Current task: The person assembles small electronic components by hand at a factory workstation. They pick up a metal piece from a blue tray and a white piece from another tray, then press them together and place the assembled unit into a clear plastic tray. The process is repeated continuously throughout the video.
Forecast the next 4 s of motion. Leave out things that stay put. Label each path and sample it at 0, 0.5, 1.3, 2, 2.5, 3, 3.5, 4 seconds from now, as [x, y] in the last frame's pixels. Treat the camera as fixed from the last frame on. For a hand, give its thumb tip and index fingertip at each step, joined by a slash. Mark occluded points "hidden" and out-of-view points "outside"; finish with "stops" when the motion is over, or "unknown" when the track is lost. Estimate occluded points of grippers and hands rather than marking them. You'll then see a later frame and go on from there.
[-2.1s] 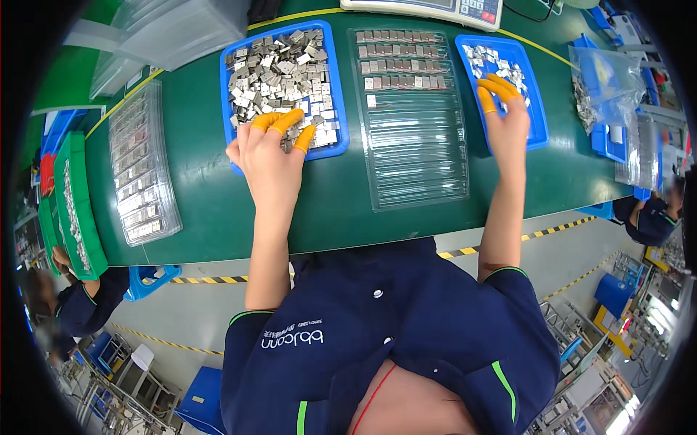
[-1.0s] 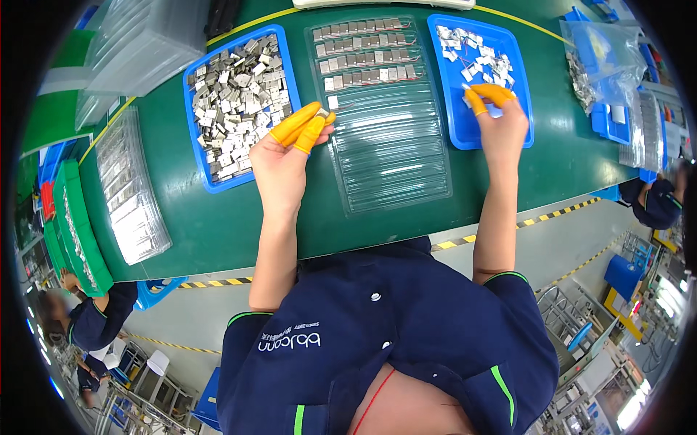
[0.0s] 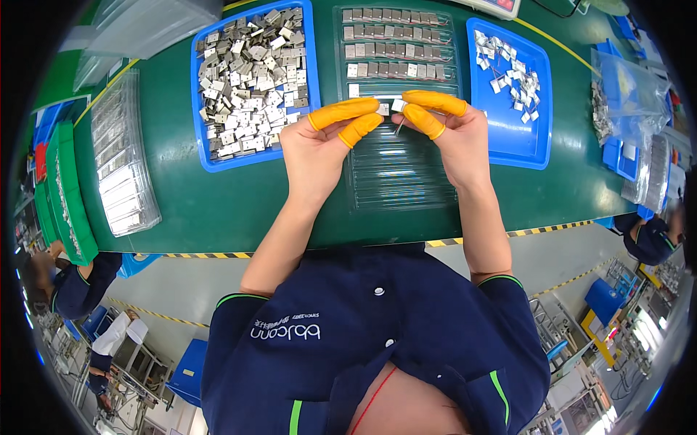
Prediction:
small metal shell: [383, 109] [395, 136] [366, 93] stops
white insert with wire: [399, 105] [405, 138] hidden hidden hidden hidden hidden hidden
small metal shell: hidden hidden hidden hidden [304, 107] [342, 135] [340, 148] [363, 185]
white insert with wire: hidden hidden hidden [482, 113] [480, 108] [441, 113] [357, 146] hidden
left hand: [368, 124]/[364, 99] [381, 143]/[380, 120] [268, 146]/[264, 127] [267, 74]/[260, 64] [298, 115]/[300, 93] [331, 141]/[334, 116] [332, 150]/[333, 125] [346, 178]/[352, 156]
right hand: [409, 114]/[404, 96] [406, 140]/[404, 121] [384, 94]/[389, 84] [506, 123]/[515, 114] [484, 114]/[490, 105] [445, 125]/[452, 110] [372, 156]/[372, 132] [369, 184]/[362, 165]

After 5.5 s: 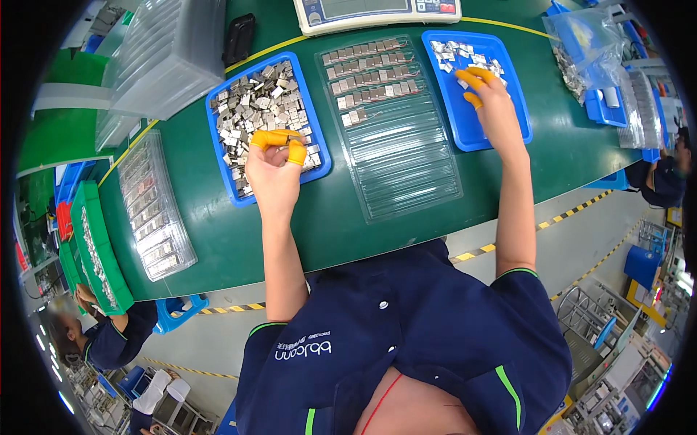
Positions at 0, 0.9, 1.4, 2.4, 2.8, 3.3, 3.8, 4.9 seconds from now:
small metal shell: [296, 139] [372, 151] [374, 164] [372, 112] stops
white insert with wire: [463, 84] [380, 155] [381, 164] hidden hidden hidden hidden hidden
small metal shell: hidden hidden hidden hidden hidden [309, 142] [333, 133] [378, 166]
white insert with wire: hidden hidden hidden hidden hidden [474, 87] [472, 83] [384, 165]
left hand: [302, 141]/[285, 136] [367, 166]/[365, 145] [364, 178]/[361, 158] [286, 158]/[281, 143] [305, 156]/[296, 146] [311, 150]/[306, 134] [325, 142]/[321, 126] [367, 168]/[370, 154]
right hand: [474, 95]/[467, 75] [396, 156]/[392, 140] [396, 167]/[389, 148] [391, 115]/[385, 106] [481, 89]/[485, 81] [489, 93]/[483, 78] [475, 88]/[481, 80] [383, 168]/[380, 156]

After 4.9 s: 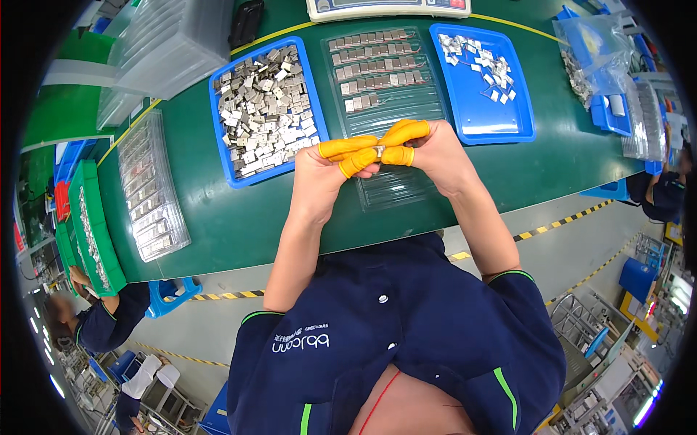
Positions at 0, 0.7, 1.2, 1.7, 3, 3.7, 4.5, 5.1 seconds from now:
small metal shell: [378, 152] [382, 98] stops
small metal shell: hidden hidden hidden [309, 121] [370, 143] [366, 123] [375, 113] [390, 111]
white insert with wire: hidden hidden [494, 96] [490, 85] [379, 140] [375, 123] [382, 115] [397, 111]
left hand: [366, 154]/[370, 140] [299, 138]/[286, 124] [294, 141]/[283, 136] [306, 130]/[298, 118] [365, 150]/[362, 135] [362, 132]/[351, 111] [373, 123]/[366, 106] [393, 123]/[381, 93]
right hand: [382, 154]/[380, 143] [416, 100]/[413, 91] [509, 97]/[512, 90] [492, 93]/[496, 83] [386, 146]/[386, 129] [389, 128]/[383, 114] [388, 129]/[390, 106] [404, 120]/[405, 101]

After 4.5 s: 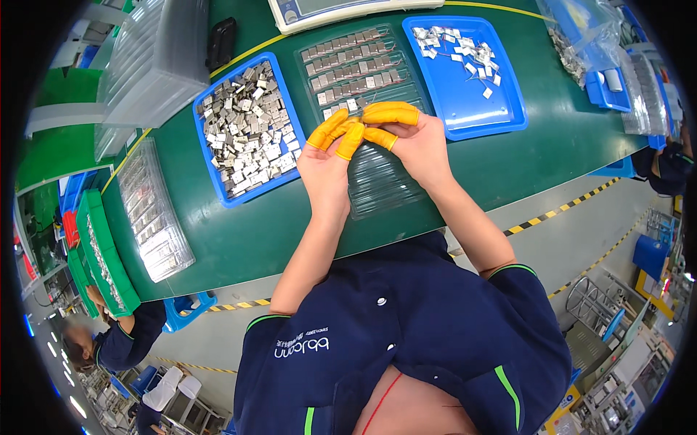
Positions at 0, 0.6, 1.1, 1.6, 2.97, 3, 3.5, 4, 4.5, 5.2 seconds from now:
small metal shell: [354, 120] [366, 118] [364, 105] stops
white insert with wire: [362, 121] [373, 117] [371, 105] hidden hidden hidden hidden hidden hidden hidden
left hand: [352, 131]/[345, 114] [369, 129]/[355, 100] [363, 131]/[349, 107] [381, 148]/[355, 112] [385, 150]/[361, 111] [386, 150]/[362, 110] [398, 209]/[389, 166] [377, 214]/[385, 186] [266, 144]/[254, 135] [271, 133]/[263, 127]
right hand: [368, 135]/[369, 111] [380, 125]/[379, 106] [379, 112]/[377, 98] [387, 104]/[380, 93] [387, 109]/[382, 98] [387, 107]/[383, 96] [370, 122]/[361, 102] [470, 69]/[479, 49] [477, 74]/[481, 63] [482, 74]/[485, 63]

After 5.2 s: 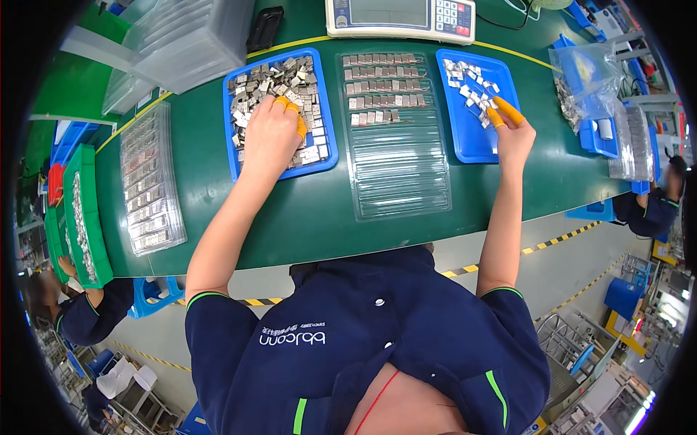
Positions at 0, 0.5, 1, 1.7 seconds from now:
small metal shell: hidden [343, 145] [373, 155] [387, 175]
white insert with wire: [491, 104] [490, 122] [387, 154] [394, 174]
left hand: [294, 125]/[288, 118] [325, 152]/[328, 140] [362, 166]/[361, 145] [378, 185]/[381, 169]
right hand: [492, 110]/[496, 100] [492, 130]/[504, 118] [397, 164]/[402, 145] [391, 178]/[388, 169]

